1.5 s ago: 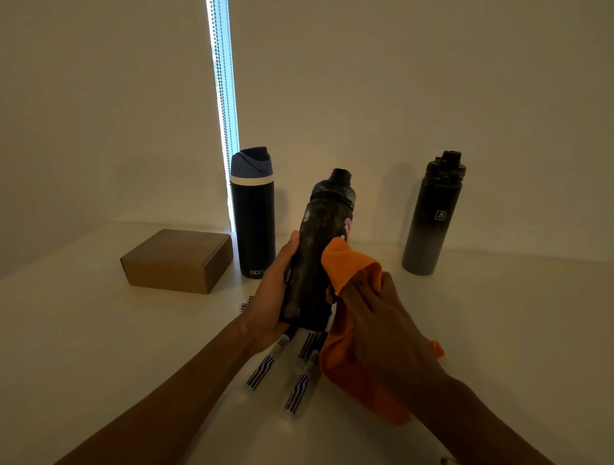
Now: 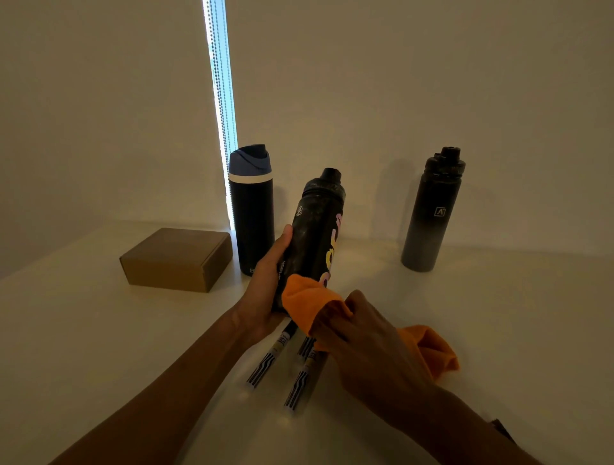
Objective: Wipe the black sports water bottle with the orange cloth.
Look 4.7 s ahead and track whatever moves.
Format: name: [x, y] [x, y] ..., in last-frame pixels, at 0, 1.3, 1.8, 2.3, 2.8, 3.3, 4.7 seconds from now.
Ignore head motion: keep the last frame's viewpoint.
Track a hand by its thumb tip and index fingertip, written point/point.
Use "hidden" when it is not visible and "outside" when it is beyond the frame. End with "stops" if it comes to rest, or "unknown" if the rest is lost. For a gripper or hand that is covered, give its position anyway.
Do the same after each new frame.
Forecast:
black AquaFlask bottle with colorful lettering: [311, 247] [328, 259] [314, 247] [304, 247] [309, 246] [330, 264] [305, 247]
orange cloth: [321, 309] [351, 312] [323, 308] [321, 312] [331, 301] [363, 311] [323, 311]
left hand: [290, 232]/[307, 245] [302, 246]/[325, 253] [291, 237]/[309, 247] [280, 232]/[307, 244] [283, 231]/[309, 243] [307, 245]/[332, 254] [280, 233]/[299, 245]
right hand: [331, 362]/[310, 314] [348, 331]/[342, 272] [326, 342]/[320, 310] [331, 361]/[310, 320] [337, 357]/[320, 297] [377, 297]/[360, 243] [337, 377]/[315, 319]

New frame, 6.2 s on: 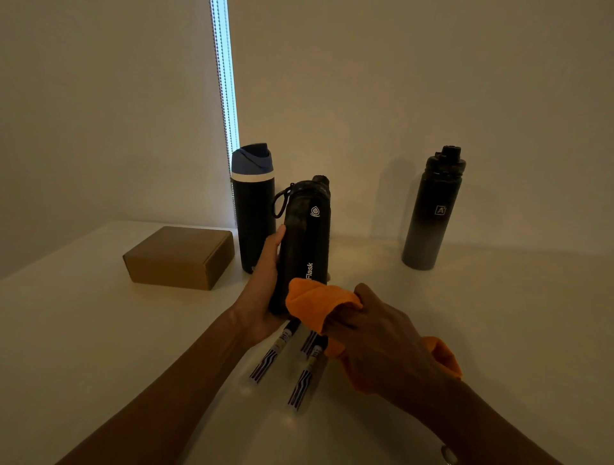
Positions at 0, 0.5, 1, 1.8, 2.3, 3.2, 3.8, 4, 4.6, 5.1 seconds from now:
black AquaFlask bottle with colorful lettering: [303, 251] [337, 273] [308, 258] [324, 271] [323, 273] [324, 272] [319, 274] [306, 261] [330, 289] [314, 271]
orange cloth: [324, 310] [374, 312] [328, 308] [358, 318] [355, 317] [358, 316] [349, 317] [320, 322] [369, 321] [338, 314]
left hand: [283, 231]/[312, 249] [313, 251]/[336, 265] [287, 237]/[315, 249] [303, 246]/[332, 260] [307, 249]/[335, 263] [304, 242]/[332, 261] [302, 245]/[333, 265] [288, 231]/[314, 251] [316, 249]/[344, 266] [296, 238]/[325, 257]
right hand: [343, 376]/[313, 309] [382, 295]/[380, 243] [340, 357]/[316, 294] [357, 324]/[352, 263] [350, 319]/[349, 266] [360, 312]/[348, 264] [347, 320]/[336, 274] [329, 372]/[303, 323] [373, 298]/[360, 254] [339, 325]/[321, 286]

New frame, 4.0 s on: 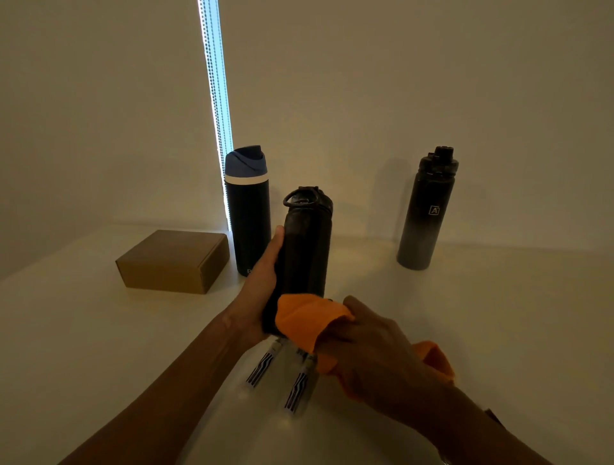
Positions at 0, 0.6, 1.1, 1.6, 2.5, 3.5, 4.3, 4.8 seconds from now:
black AquaFlask bottle with colorful lettering: [301, 264] [326, 291] [309, 273] [303, 270] [307, 271] [323, 288] [296, 268] [323, 289]
orange cloth: [317, 324] [365, 322] [334, 317] [332, 315] [327, 319] [366, 320] [320, 324] [361, 322]
left hand: [283, 233]/[310, 253] [312, 251]/[340, 268] [291, 240]/[320, 259] [286, 239]/[310, 253] [287, 238]/[317, 255] [305, 249]/[324, 256] [278, 228]/[291, 242] [308, 248]/[319, 277]
right hand: [327, 374]/[299, 326] [369, 299]/[355, 256] [335, 328]/[317, 289] [323, 352]/[316, 284] [327, 342]/[311, 303] [371, 287]/[363, 248] [318, 397]/[299, 316] [367, 290]/[356, 248]

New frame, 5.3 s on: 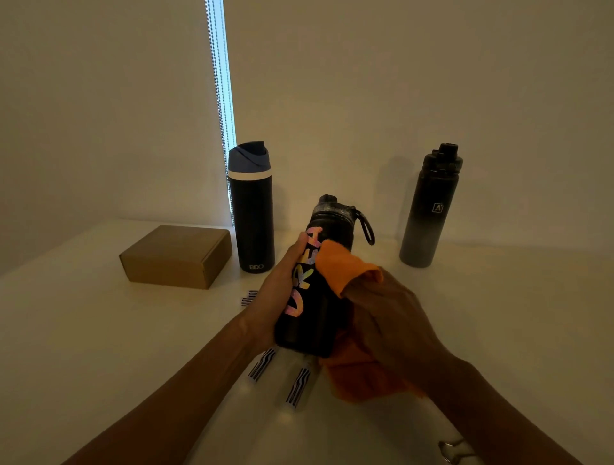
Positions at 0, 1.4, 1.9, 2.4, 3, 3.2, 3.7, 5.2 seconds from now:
black AquaFlask bottle with colorful lettering: [317, 280] [316, 281] [294, 265] [320, 282] [320, 284] [307, 271] [299, 265] [321, 284]
orange cloth: [351, 326] [352, 327] [319, 330] [356, 325] [355, 325] [328, 322] [323, 322] [358, 324]
left hand: [303, 236]/[313, 274] [301, 249]/[325, 262] [274, 228]/[301, 240] [304, 244]/[334, 259] [306, 245]/[334, 256] [292, 233]/[318, 244] [284, 228]/[312, 242] [300, 240]/[331, 255]
right hand: [348, 306]/[344, 261] [350, 305]/[335, 270] [333, 402]/[302, 336] [357, 303]/[354, 264] [357, 298]/[340, 265] [328, 347]/[316, 307] [324, 372]/[310, 312] [358, 299]/[347, 262]

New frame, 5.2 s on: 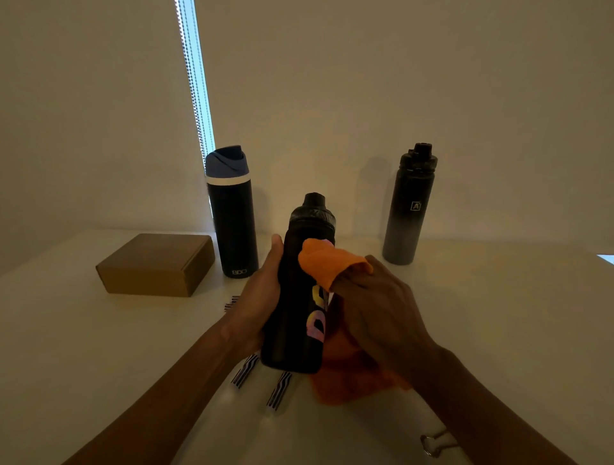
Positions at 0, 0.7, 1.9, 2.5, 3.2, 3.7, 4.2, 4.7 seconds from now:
black AquaFlask bottle with colorful lettering: [301, 287] [288, 275] [288, 226] [302, 235] [302, 233] [302, 233] [302, 233] [294, 222]
orange cloth: [338, 324] [303, 328] [357, 338] [364, 323] [355, 282] [367, 280] [375, 287] [366, 288]
left hand: [278, 243]/[310, 257] [264, 234]/[292, 249] [300, 212]/[285, 201] [314, 226]/[297, 210] [324, 277]/[321, 257] [350, 297]/[347, 265] [309, 248]/[280, 223] [312, 243]/[285, 217]
right hand: [337, 299]/[325, 264] [311, 367]/[293, 323] [380, 270]/[362, 251] [388, 249]/[388, 223] [434, 227]/[440, 199] [449, 231]/[453, 209] [440, 229]/[437, 210] [399, 241]/[418, 208]

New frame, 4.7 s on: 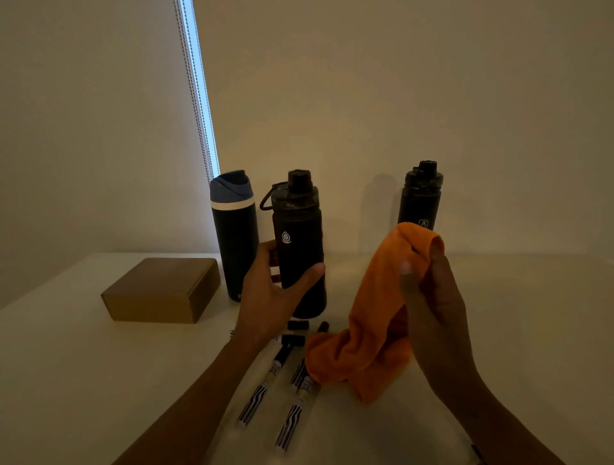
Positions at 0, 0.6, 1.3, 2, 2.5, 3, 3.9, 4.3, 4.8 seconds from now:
black AquaFlask bottle with colorful lettering: [299, 246] [300, 272] [311, 282] [320, 305] [330, 323] [321, 317] [325, 326] [327, 326] [331, 327]
orange cloth: [376, 316] [334, 318] [343, 318] [384, 319] [388, 329] [386, 321] [386, 327] stops
left hand: [319, 268]/[290, 241] [267, 250]/[304, 259] [299, 255]/[318, 262] [312, 272]/[329, 291] [330, 280]/[342, 307] [318, 277]/[329, 298] [334, 294]/[339, 294] [336, 298]/[339, 294] [342, 302]/[342, 295]
right hand: [409, 267]/[427, 231] [338, 350]/[324, 301] [350, 326]/[341, 282] [416, 268]/[435, 242] [390, 282]/[413, 236] [400, 279]/[424, 240] [399, 284]/[411, 261] [394, 284]/[411, 259] [400, 278]/[409, 260]

